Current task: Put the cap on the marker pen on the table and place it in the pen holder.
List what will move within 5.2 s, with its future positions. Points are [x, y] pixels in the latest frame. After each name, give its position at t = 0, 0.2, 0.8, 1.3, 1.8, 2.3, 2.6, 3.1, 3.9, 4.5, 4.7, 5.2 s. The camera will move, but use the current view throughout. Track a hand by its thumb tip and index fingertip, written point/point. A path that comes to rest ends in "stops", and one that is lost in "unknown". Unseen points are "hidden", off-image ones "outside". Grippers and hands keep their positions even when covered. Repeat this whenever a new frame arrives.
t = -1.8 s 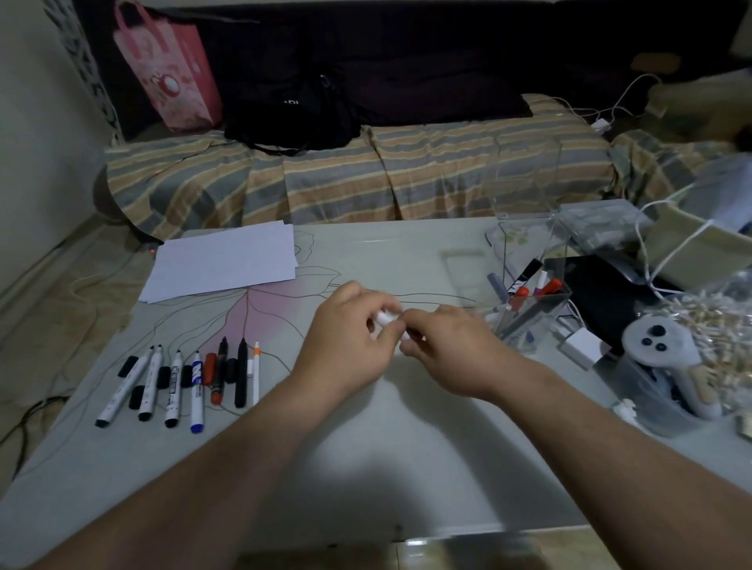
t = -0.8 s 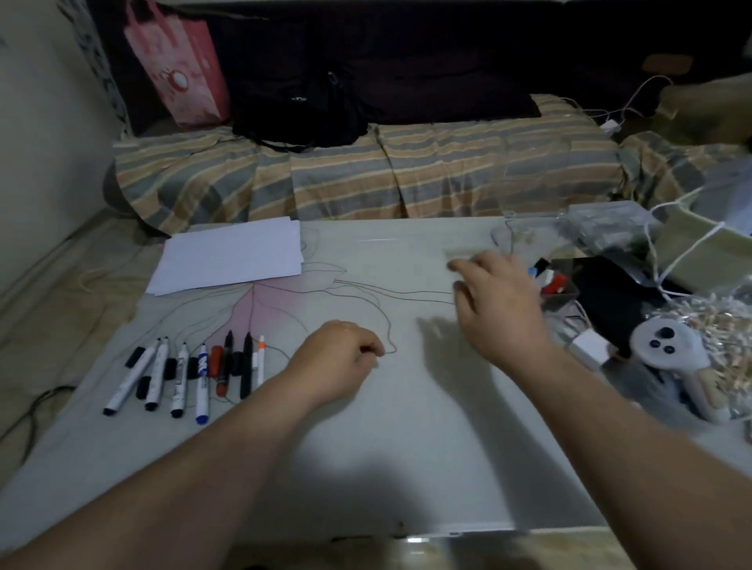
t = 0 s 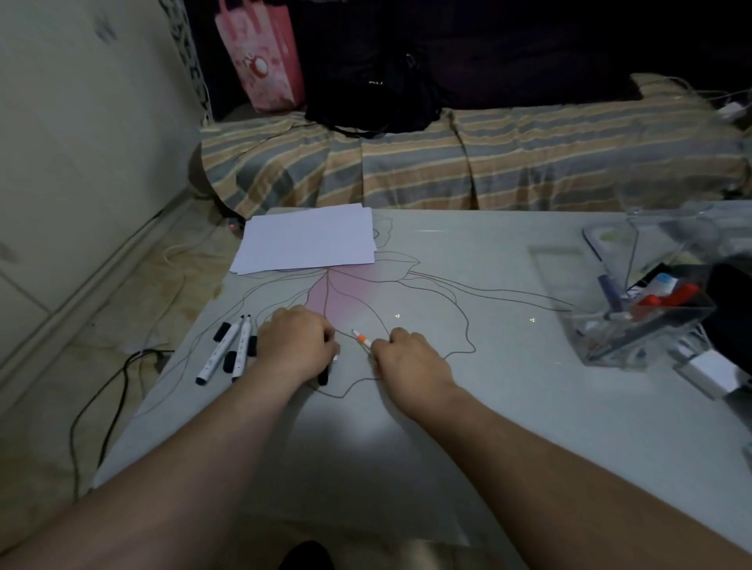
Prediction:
thin white and orange pen: [374, 350] [404, 348] [510, 305] [505, 317] [498, 334] [717, 264] hidden hidden hidden hidden hidden hidden
small white pen cap: [335, 356] [341, 347] [427, 314] [460, 316] [469, 330] outside hidden hidden hidden hidden hidden hidden
black marker: [324, 371] [324, 371] [324, 371] [324, 371] [324, 371] [324, 371] [324, 371] [324, 371] [411, 356] [492, 317] [503, 321] [565, 305]
slim black marker cap: [318, 347] [318, 347] [318, 347] [318, 347] [318, 347] [318, 347] [318, 347] [320, 348] [323, 349] [427, 314] [448, 316] [523, 297]
left hand: [337, 341]/[332, 338] [351, 350]/[341, 339] [424, 326]/[422, 317] [459, 326]/[461, 315] [478, 329]/[476, 331] [582, 390]/[589, 389] [556, 374]/[564, 374] [313, 326]/[338, 321] [333, 354]/[324, 341] [427, 324]/[438, 305] [456, 324]/[466, 304] [518, 300]/[525, 294]
right hand: [383, 359]/[381, 348] [425, 355]/[415, 342] [495, 300]/[495, 309] [489, 313]/[494, 317] [484, 325]/[485, 325] [726, 251]/outside [674, 295]/[658, 297] [411, 352]/[399, 342] [426, 364]/[425, 343] [485, 316]/[484, 310] [489, 321]/[489, 316] [541, 302]/[534, 305]

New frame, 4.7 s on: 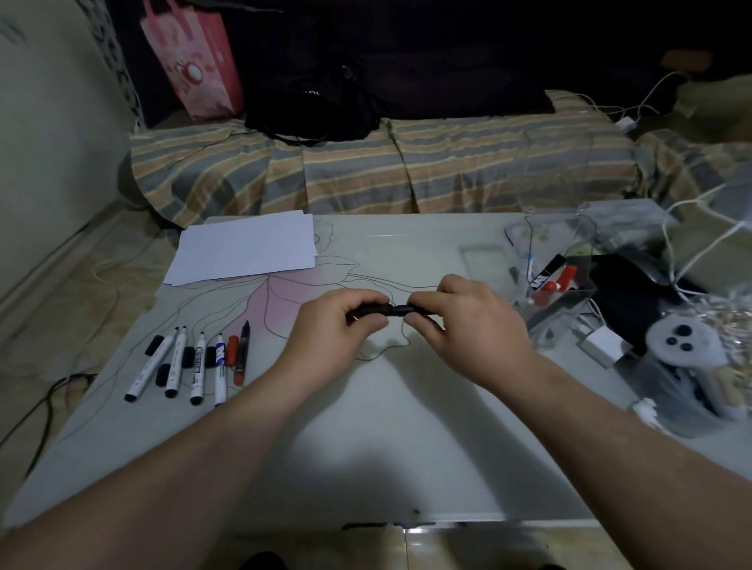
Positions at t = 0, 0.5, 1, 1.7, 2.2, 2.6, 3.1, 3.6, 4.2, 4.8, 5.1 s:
black marker: [414, 310] [460, 292] [540, 263] hidden hidden hidden hidden hidden hidden hidden hidden
slim black marker cap: [371, 310] [435, 289] [510, 255] hidden hidden hidden hidden hidden hidden hidden hidden
black marker with red end: [242, 354] [242, 354] [242, 354] [242, 354] [242, 354] [264, 346] [370, 336] [426, 319] [433, 303] [438, 303] [513, 265]
red marker cap: [231, 351] [231, 351] [231, 351] [233, 348] [234, 346] [241, 352] [306, 334] [379, 318] [406, 300] [411, 303] [495, 243]
left hand: [382, 318]/[389, 299] [432, 292]/[439, 287] [498, 283]/[495, 266] [319, 341]/[321, 340] [232, 356]/[240, 353] [243, 355]/[251, 336] [314, 341]/[315, 331] [377, 327]/[391, 317] [406, 300]/[414, 298] [418, 305]/[422, 295] [468, 270]/[466, 257]
right hand: [408, 312]/[410, 309] [449, 292]/[448, 296] [531, 265]/[514, 255] [508, 260]/[513, 240] [249, 386]/[244, 361] [249, 374]/[266, 369] [384, 351]/[371, 334] [423, 318]/[422, 320] [424, 305]/[428, 307] [418, 304]/[418, 294] [503, 264]/[492, 236]

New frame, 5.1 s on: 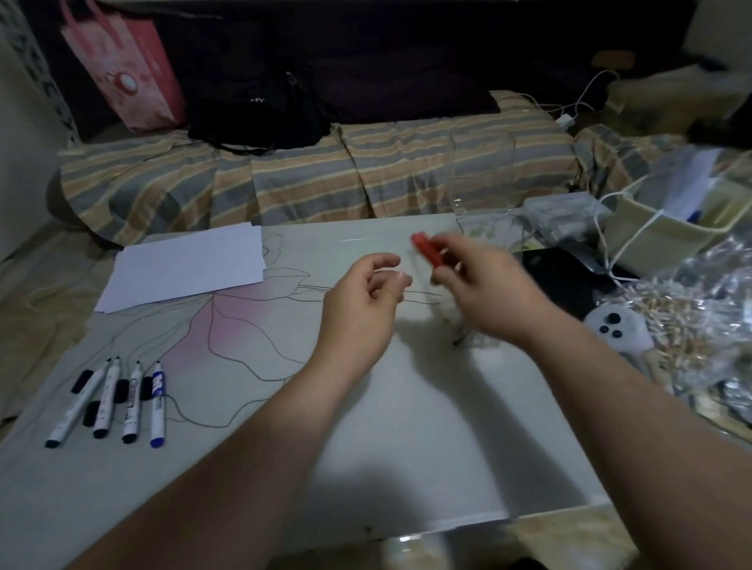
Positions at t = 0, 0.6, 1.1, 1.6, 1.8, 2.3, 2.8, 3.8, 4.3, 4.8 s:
white and blue marker: [157, 404] [157, 404] [157, 404] [157, 404] [157, 404] [167, 407] [238, 379] [381, 322] [370, 320] [362, 325]
black marker cap: [146, 388] [146, 388] [146, 388] [146, 388] [146, 388] [182, 384] [191, 375] [333, 323] [338, 323] [338, 330]
left hand: [402, 277]/[400, 264] [449, 336]/[461, 332] [414, 338]/[428, 334] [194, 355]/[214, 351] [124, 382]/[139, 377] [175, 393]/[181, 373] [186, 385]/[206, 360] [345, 331]/[341, 314] [351, 332]/[351, 313] [348, 329]/[350, 329]
right hand: [436, 268]/[424, 241] [497, 270]/[505, 274] [467, 286]/[458, 276] [312, 353]/[295, 341] [239, 381]/[225, 372] [215, 401]/[203, 375] [238, 399]/[252, 388] [384, 324]/[383, 322] [364, 322]/[381, 326] [354, 327]/[358, 333]

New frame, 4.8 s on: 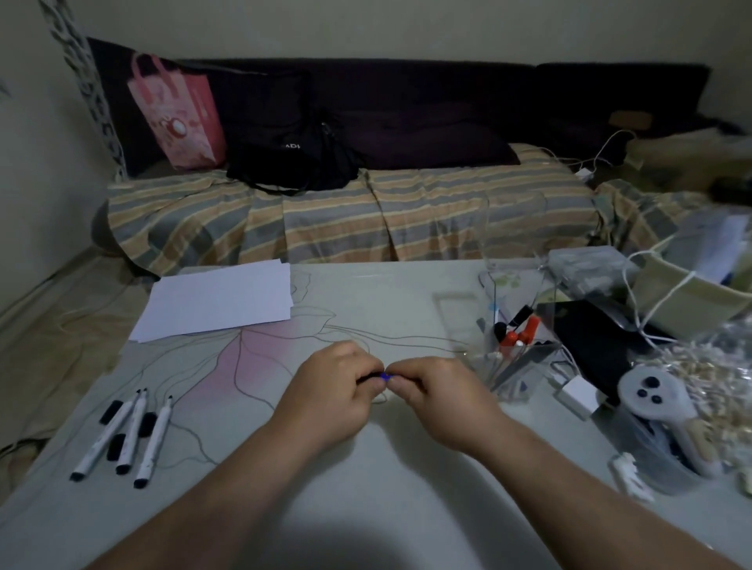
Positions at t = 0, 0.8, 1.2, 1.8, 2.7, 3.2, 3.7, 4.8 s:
white and blue marker: [402, 378] [592, 296] [519, 337] hidden hidden hidden hidden hidden
black marker cap: [370, 377] [623, 255] [526, 314] hidden hidden hidden hidden hidden
white marker with black end: [154, 442] [154, 442] [154, 442] [154, 442] [154, 442] [227, 422] [313, 412] [377, 383]
black marker cap: [147, 424] [147, 424] [147, 424] [147, 424] [184, 425] [204, 425] [236, 425] [333, 378]
left hand: [381, 377]/[382, 377] [473, 392]/[481, 376] [467, 403]/[480, 395] [329, 389]/[338, 383] [141, 445]/[161, 417] [218, 436]/[221, 426] [243, 438]/[246, 414] [339, 388]/[344, 370]
right hand: [388, 376]/[389, 381] [597, 282]/[639, 247] [525, 327]/[532, 326] [373, 385]/[360, 379] [248, 424]/[235, 419] [219, 459]/[217, 430] [330, 417]/[323, 403] [364, 379]/[369, 376]

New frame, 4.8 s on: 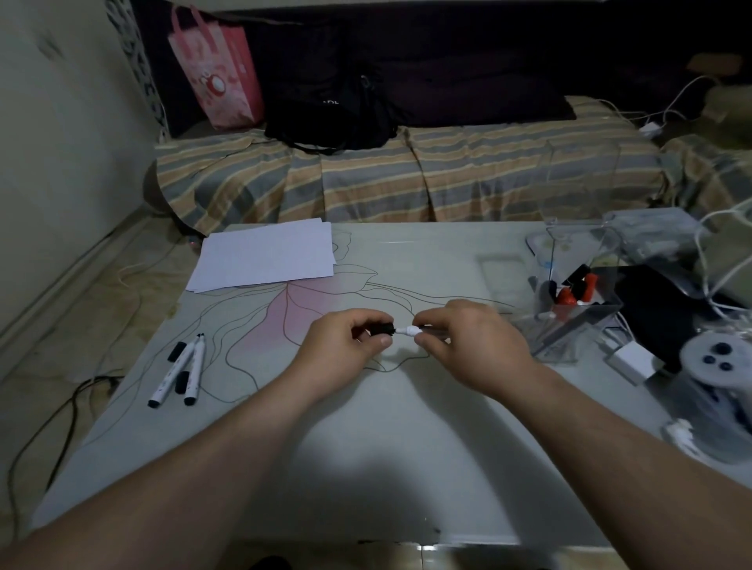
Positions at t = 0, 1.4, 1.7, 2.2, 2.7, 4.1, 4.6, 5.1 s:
white marker with black end: [430, 333] [528, 292] [622, 276] [587, 294] hidden hidden hidden hidden
black marker cap: [382, 329] [512, 252] [635, 239] [587, 274] hidden hidden hidden hidden
white marker with black end: [195, 370] [195, 370] [195, 370] [195, 370] [195, 370] [370, 384] [426, 331] [437, 331]
black marker cap: [182, 382] [182, 382] [182, 382] [182, 382] [182, 382] [182, 382] [366, 353] [375, 341]
left hand: [388, 339]/[392, 322] [470, 317]/[470, 302] [523, 348]/[534, 333] [517, 355]/[533, 334] [275, 342]/[296, 331] [312, 370]/[330, 366] [369, 366]/[375, 353] [382, 353]/[387, 336]
right hand: [414, 331]/[418, 329] [504, 278]/[504, 229] [623, 251]/[637, 220] [593, 295]/[579, 281] [374, 344]/[358, 333] [370, 376]/[357, 371] [424, 341]/[425, 332] [427, 328]/[427, 330]

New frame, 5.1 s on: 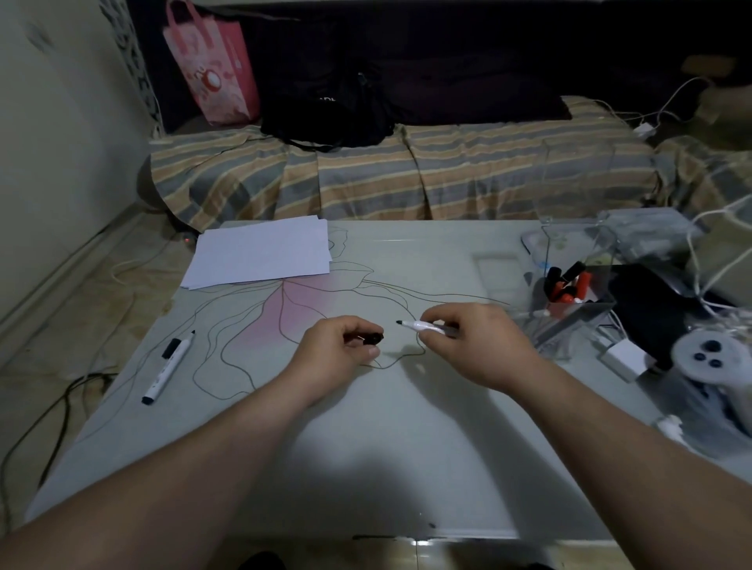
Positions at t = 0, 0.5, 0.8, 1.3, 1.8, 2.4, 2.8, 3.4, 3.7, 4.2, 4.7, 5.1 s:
white marker with black end: [432, 328] [435, 327] [430, 324] [425, 317] [419, 320] [408, 327] [429, 346] [631, 254] [610, 272] hidden hidden hidden
black marker cap: [371, 338] [369, 329] [374, 329] [376, 319] [386, 321] [383, 320] [398, 335] [677, 221] [637, 240] hidden hidden hidden
white marker with black end: [168, 368] [168, 368] [168, 368] [168, 368] [168, 368] [168, 368] [168, 368] [168, 368] [168, 368] [168, 368] [205, 361] [234, 355]
black marker cap: [172, 348] [172, 348] [172, 348] [172, 348] [172, 348] [172, 348] [172, 348] [172, 348] [172, 348] [172, 348] [210, 344] [239, 340]
left hand: [378, 350]/[383, 333] [374, 336]/[371, 323] [372, 335]/[383, 324] [374, 329]/[381, 318] [392, 323]/[390, 321] [383, 319]/[380, 327] [415, 337]/[405, 336] [543, 365]/[555, 326] [549, 364]/[571, 308] [471, 349]/[489, 338] [190, 348]/[194, 335] [243, 366]/[257, 357]
right hand: [423, 325]/[423, 327] [424, 322]/[425, 328] [421, 322]/[418, 320] [417, 319]/[411, 315] [409, 329]/[419, 326] [396, 323]/[406, 326] [420, 346]/[414, 348] [638, 236]/[668, 199] [610, 255]/[613, 230] [571, 269]/[565, 249] [308, 352]/[288, 339] [322, 367]/[306, 360]

